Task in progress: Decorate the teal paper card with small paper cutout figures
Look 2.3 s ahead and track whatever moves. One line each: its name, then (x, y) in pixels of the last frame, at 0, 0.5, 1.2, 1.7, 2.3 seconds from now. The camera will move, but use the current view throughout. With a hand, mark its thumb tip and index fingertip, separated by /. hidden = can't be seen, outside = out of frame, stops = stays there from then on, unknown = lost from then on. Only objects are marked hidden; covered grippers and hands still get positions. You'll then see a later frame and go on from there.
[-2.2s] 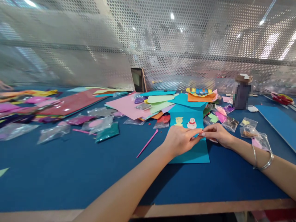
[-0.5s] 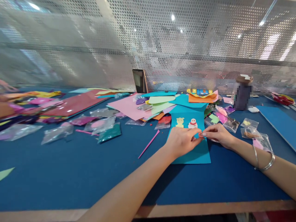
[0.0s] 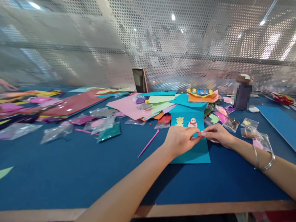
right hand: (201, 134)/(199, 137) (202, 134)/(200, 138) (202, 132)/(203, 140) (203, 129)/(205, 138) (202, 133)/(195, 128)

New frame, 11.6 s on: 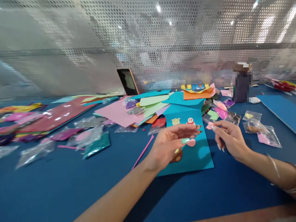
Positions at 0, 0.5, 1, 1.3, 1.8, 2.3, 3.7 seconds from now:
small pink paper cutout: (210, 126) (204, 130) (205, 131) (204, 135) (200, 146) (201, 144) (201, 140)
left hand: (190, 141)/(197, 128) (184, 139)/(193, 127) (187, 142)/(196, 129) (194, 141)/(197, 130) (200, 148)/(202, 139) (198, 145)/(199, 145) (195, 141)/(199, 139)
right hand: (210, 127)/(207, 130) (204, 128)/(201, 131) (206, 128)/(203, 133) (205, 133)/(203, 140) (200, 142)/(201, 153) (199, 142)/(203, 152) (202, 136)/(204, 148)

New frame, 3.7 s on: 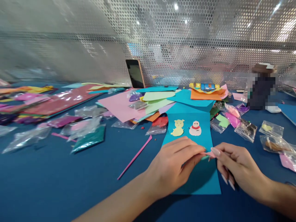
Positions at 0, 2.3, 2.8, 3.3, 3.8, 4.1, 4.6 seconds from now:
small pink paper cutout: (210, 155) (208, 165) (211, 158) (205, 157) (199, 157) (203, 151) (200, 156)
right hand: (212, 149)/(212, 164) (206, 165)/(208, 175) (210, 159)/(214, 176) (207, 168)/(213, 176) (205, 173)/(200, 154) (205, 186)/(199, 142) (209, 186)/(195, 155)

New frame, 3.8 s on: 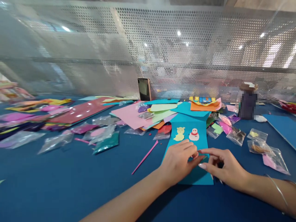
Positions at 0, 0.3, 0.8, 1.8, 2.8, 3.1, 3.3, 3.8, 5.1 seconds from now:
small pink paper cutout: (196, 155) (199, 151) (197, 154) hidden hidden hidden hidden (204, 153) hidden
left hand: (203, 154)/(194, 161) (201, 153)/(198, 157) (204, 158)/(194, 161) (205, 164)/(212, 154) (213, 167)/(203, 179) (210, 166)/(196, 178) (203, 157)/(196, 167) (205, 155)/(206, 147) (210, 164)/(199, 166)
right hand: (200, 166)/(197, 155) (200, 177)/(196, 145) (203, 177)/(193, 154) (202, 164)/(210, 173) (203, 184)/(209, 185) (201, 178)/(210, 181) (204, 165)/(211, 178) (203, 168)/(198, 164) (201, 178)/(200, 181)

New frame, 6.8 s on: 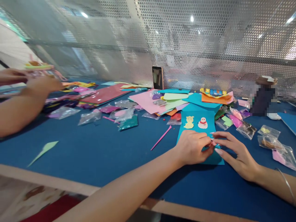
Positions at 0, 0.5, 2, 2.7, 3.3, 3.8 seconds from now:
left hand: (213, 144)/(206, 148) (206, 152)/(215, 146) (203, 152)/(202, 155) (204, 158)/(204, 161) (203, 152)/(202, 155) (202, 154)/(202, 156)
right hand: (218, 151)/(210, 143) (216, 152)/(211, 137) (219, 180)/(212, 178) (216, 175)/(212, 175) (215, 180)/(212, 180) (218, 176)/(213, 174)

